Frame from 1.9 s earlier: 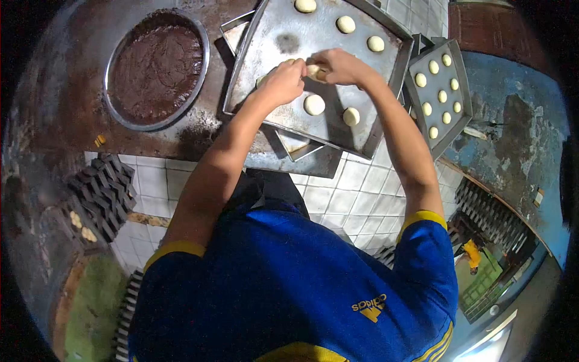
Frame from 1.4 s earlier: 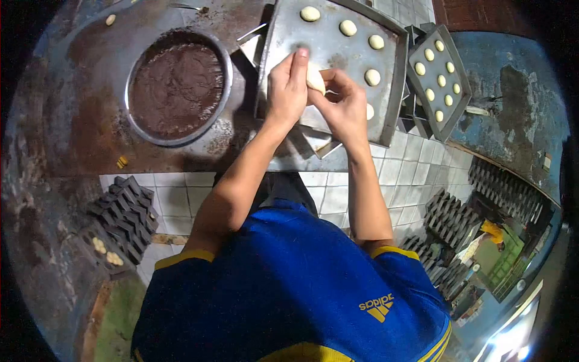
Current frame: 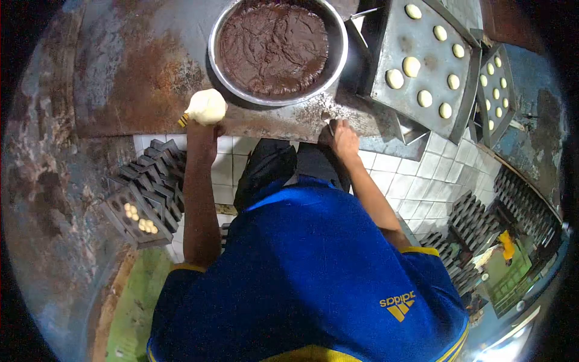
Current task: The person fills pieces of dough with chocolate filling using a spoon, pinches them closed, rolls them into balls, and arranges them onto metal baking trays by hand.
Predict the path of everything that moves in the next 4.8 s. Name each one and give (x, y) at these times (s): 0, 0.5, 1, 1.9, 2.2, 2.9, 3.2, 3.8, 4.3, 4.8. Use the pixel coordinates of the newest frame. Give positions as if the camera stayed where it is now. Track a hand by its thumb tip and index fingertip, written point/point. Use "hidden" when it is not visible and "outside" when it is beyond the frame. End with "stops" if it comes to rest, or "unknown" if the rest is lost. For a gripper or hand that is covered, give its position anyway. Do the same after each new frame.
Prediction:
pale dough ball: (207, 107) (208, 118) (206, 124) (236, 93) (268, 104) (285, 115) (288, 113) (311, 92) (389, 74) (452, 70)
metal spoon: (329, 128) (292, 84) (280, 88) (302, 106) (325, 115) hidden hidden hidden hidden hidden
left hand: (213, 109)/(211, 100) (212, 122)/(208, 111) (210, 127)/(209, 116) (250, 100)/(248, 89) (276, 124)/(278, 109) (297, 135)/(300, 118) (281, 118)/(296, 103) (319, 102)/(322, 89) (462, 116)/(462, 90) (508, 109)/(507, 65)
right hand: (335, 136)/(340, 123) (319, 89)/(310, 81) (293, 89)/(292, 84) (317, 127)/(312, 115) (327, 130)/(334, 116) (298, 153)/(296, 109) (291, 156)/(293, 112) (326, 128)/(329, 92) (419, 101)/(421, 74) (476, 108)/(469, 96)

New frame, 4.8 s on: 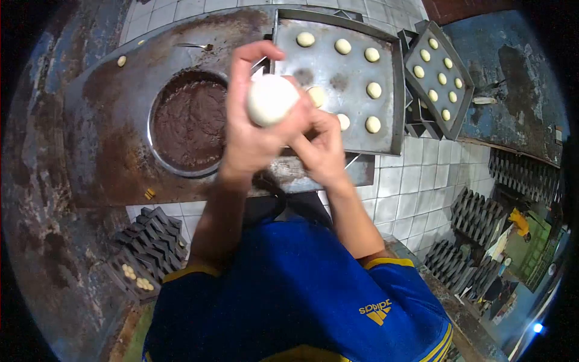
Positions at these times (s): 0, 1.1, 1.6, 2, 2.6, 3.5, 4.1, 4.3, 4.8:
pale dough ball: (272, 100) (340, 80) stops
pale dough ball: (316, 96) (316, 96) (293, 112) (233, 118) (205, 162) (146, 181) (152, 178) (156, 176) (167, 172)
metal spoon: hidden (270, 184) (270, 184) (270, 184) (270, 184) (190, 155) (175, 171) (146, 178) (207, 173)
left hand: (307, 106)/(279, 57) (275, 119)/(250, 93) (267, 100)/(278, 101) (185, 113)/(211, 121) (200, 180)/(187, 151) (151, 188)/(145, 181) (147, 186)/(145, 176) (156, 184)/(148, 174) (165, 181)/(163, 173)
right hand: (279, 130)/(273, 122) (333, 83)/(330, 64) (294, 113)/(294, 107) (205, 116)/(212, 118) (158, 163)/(169, 156) (198, 158)/(193, 153) (181, 170)/(172, 170) (159, 183)/(143, 178) (212, 185)/(208, 176)

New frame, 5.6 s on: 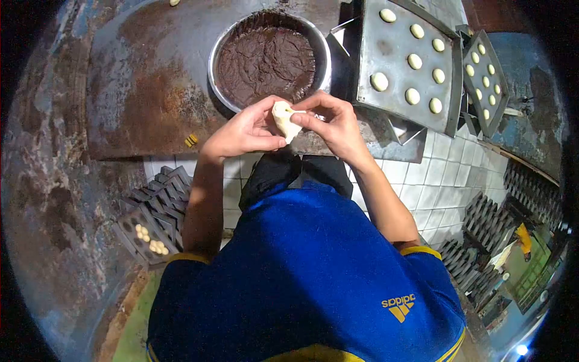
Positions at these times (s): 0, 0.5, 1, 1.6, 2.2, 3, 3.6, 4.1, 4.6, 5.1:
pale dough ball: (414, 62) (414, 62) (414, 62) (414, 62) (414, 62) (414, 62) (414, 62) (458, 68) (497, 83) (495, 86)
pale dough ball: (286, 119) (284, 105) (293, 90) (403, 68) (436, 57) (389, 46) (413, 43) (450, 58) (493, 75) (487, 78)
metal baking tray with spaced dough balls: (413, 62) (413, 62) (413, 62) (413, 62) (413, 62) (413, 62) (411, 63) (470, 74) (498, 86) (495, 85)
left hand: (288, 138)/(294, 113) (277, 99)/(287, 93) (298, 90)/(303, 87) (438, 74)/(429, 53) (459, 62)/(442, 31) (373, 76)/(349, 54) (365, 89)/(351, 77) (435, 112)/(429, 94) (491, 103)/(485, 95) (466, 136)/(458, 138)
right hand: (293, 122)/(295, 113) (279, 124)/(281, 88) (306, 100)/(309, 54) (403, 88)/(396, 68) (456, 84)/(447, 77) (376, 53)/(384, 30) (428, 41)/(426, 26) (487, 220)/(483, 211) (469, 237)/(465, 228) (477, 147)/(474, 140)

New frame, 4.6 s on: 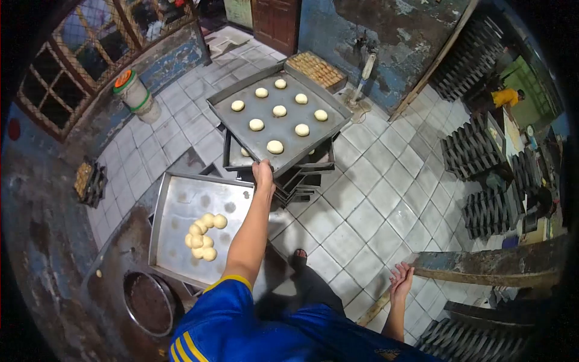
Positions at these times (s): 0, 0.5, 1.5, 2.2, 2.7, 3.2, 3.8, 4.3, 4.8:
pale dough ball: (209, 254) (209, 254) (168, 305) (172, 335) (160, 353) (151, 346) (148, 343) (144, 338) (157, 331)
metal spoon: (218, 321) (218, 321) (218, 321) (218, 321) (180, 329) (159, 326) (165, 323) (137, 340) (159, 328)
left hand: (268, 160)/(264, 157) (246, 254)/(244, 262) (138, 313)/(155, 311) (168, 346)/(156, 337) (158, 355)/(154, 352) (148, 349)/(145, 346) (145, 347)/(139, 343) (138, 344)/(134, 339) (152, 335)/(151, 331)
right hand: (414, 268)/(403, 262) (276, 238)/(274, 230) (156, 328)/(155, 320) (144, 337)/(158, 336) (176, 334)/(175, 330) (156, 328)/(155, 326) (161, 327)/(160, 324) (136, 344)/(130, 343) (164, 339)/(155, 335)

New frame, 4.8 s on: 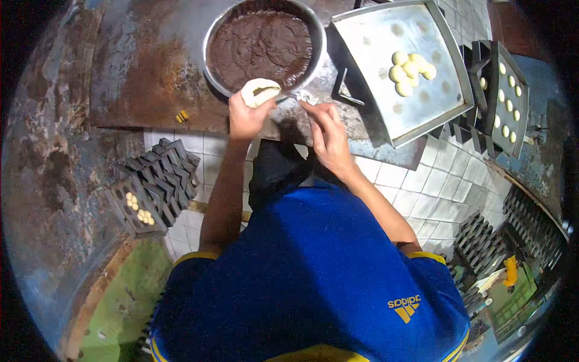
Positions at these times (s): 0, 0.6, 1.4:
pale dough ball: (260, 92) (311, 110) (225, 122)
left hand: (274, 98)/(273, 89) (317, 121)/(318, 111) (223, 113)/(243, 94)
right hand: (312, 124)/(303, 106) (330, 134)/(329, 95) (209, 155)/(202, 103)

